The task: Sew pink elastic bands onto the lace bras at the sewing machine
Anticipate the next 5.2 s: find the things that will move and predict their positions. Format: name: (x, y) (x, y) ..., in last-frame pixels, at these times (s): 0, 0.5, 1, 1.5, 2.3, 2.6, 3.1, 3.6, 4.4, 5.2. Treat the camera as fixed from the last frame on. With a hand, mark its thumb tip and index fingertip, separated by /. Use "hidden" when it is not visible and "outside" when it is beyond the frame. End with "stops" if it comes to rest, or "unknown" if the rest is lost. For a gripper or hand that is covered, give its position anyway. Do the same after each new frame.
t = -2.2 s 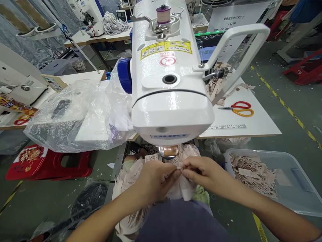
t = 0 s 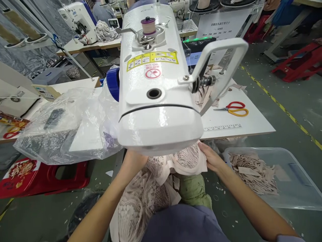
pale pink lace bra: (177, 161) (188, 194) (172, 174) (174, 173) (176, 168) (183, 160) (182, 161) (177, 166) (177, 166) hidden
pale pink lace bra: hidden hidden hidden (131, 201) (131, 201) (131, 201) (142, 201) (158, 222) (173, 193) (173, 174)
right hand: (197, 143)/(192, 145) (176, 179)/(187, 190) (168, 151)/(180, 159) (173, 153)/(185, 160) (188, 160)/(192, 167) (208, 152)/(214, 161) (176, 168)/(175, 153) unknown

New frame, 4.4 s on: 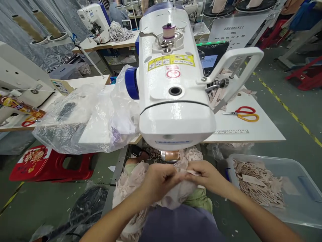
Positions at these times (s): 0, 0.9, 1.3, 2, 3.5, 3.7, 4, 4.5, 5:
pale pink lace bra: (177, 188) (177, 170) (183, 170) (186, 171) hidden hidden (174, 163) (180, 162) (194, 185)
left hand: (180, 174)/(169, 183) (157, 149)/(157, 155) (155, 150)/(147, 161) outside/(215, 215) unknown
right hand: (184, 176)/(191, 181) (179, 156)/(175, 156) (189, 177)/(191, 181) unknown

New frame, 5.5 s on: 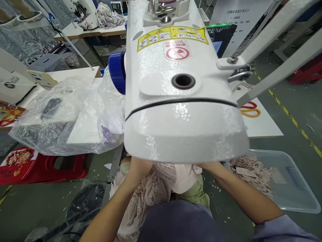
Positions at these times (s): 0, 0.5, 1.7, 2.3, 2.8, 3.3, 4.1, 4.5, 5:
pale pink lace bra: (176, 176) (179, 174) (191, 163) (174, 167) (188, 172) (188, 172) hidden hidden hidden
pale pink lace bra: (143, 198) (143, 198) (143, 198) (132, 206) (157, 213) (188, 215) (176, 177) (176, 176) (183, 175)
left hand: (156, 148)/(156, 153) (150, 148)/(150, 152) (173, 178)/(174, 163) (128, 215)/(125, 231) (155, 190)/(153, 194) (183, 189)/(172, 196) (155, 154)/(157, 149) (154, 153)/(153, 155) (155, 152)/(148, 164)
right hand: (172, 150)/(185, 153) (172, 150)/(182, 155) (207, 155)/(210, 152) (169, 172)/(171, 156) unknown

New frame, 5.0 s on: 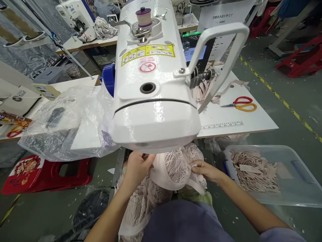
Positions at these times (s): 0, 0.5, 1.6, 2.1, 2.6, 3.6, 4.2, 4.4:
pale pink lace bra: (176, 169) (178, 170) (171, 168) (169, 166) (172, 166) (177, 182) (171, 171) (170, 170)
left hand: (153, 151)/(147, 164) (221, 235)/(226, 204) (159, 149)/(156, 152) (151, 143)/(147, 148) (148, 141)/(143, 146) (195, 209)/(190, 185) (156, 148)/(156, 149) (153, 147)/(153, 149)
right hand: (191, 169)/(188, 177) (203, 213)/(205, 223) (172, 154)/(178, 157) (169, 148)/(179, 148) unknown

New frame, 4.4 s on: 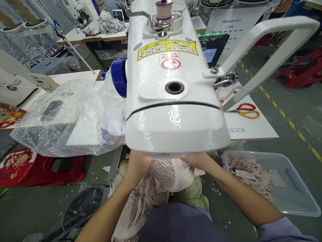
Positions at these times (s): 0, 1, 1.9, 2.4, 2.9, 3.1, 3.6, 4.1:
pale pink lace bra: (172, 173) (177, 169) (182, 160) (183, 160) (183, 160) (183, 160) hidden hidden
pale pink lace bra: (140, 203) (140, 203) (126, 212) outside hidden hidden hidden hidden
right hand: (169, 154)/(180, 160) (186, 157)/(193, 164) (179, 169)/(176, 153) (153, 234)/(149, 202) outside/(197, 231) (192, 223)/(179, 178) (173, 152)/(183, 162) (171, 150)/(178, 157)

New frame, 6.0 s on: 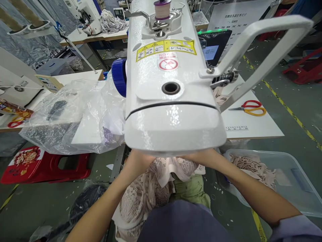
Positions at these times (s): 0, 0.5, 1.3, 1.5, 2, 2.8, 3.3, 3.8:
left hand: (162, 151)/(157, 147) (155, 149)/(149, 152) (156, 146)/(153, 142) (156, 145)/(153, 147) (199, 205)/(193, 183) (157, 148)/(159, 145) (151, 165)/(147, 154) (163, 182)/(165, 169)
right hand: (173, 152)/(181, 158) (172, 148)/(182, 151) (182, 160)/(173, 154) (189, 154)/(183, 153) (182, 197)/(181, 205) (170, 148)/(184, 153) (181, 154)/(189, 160) (190, 157)/(195, 165)

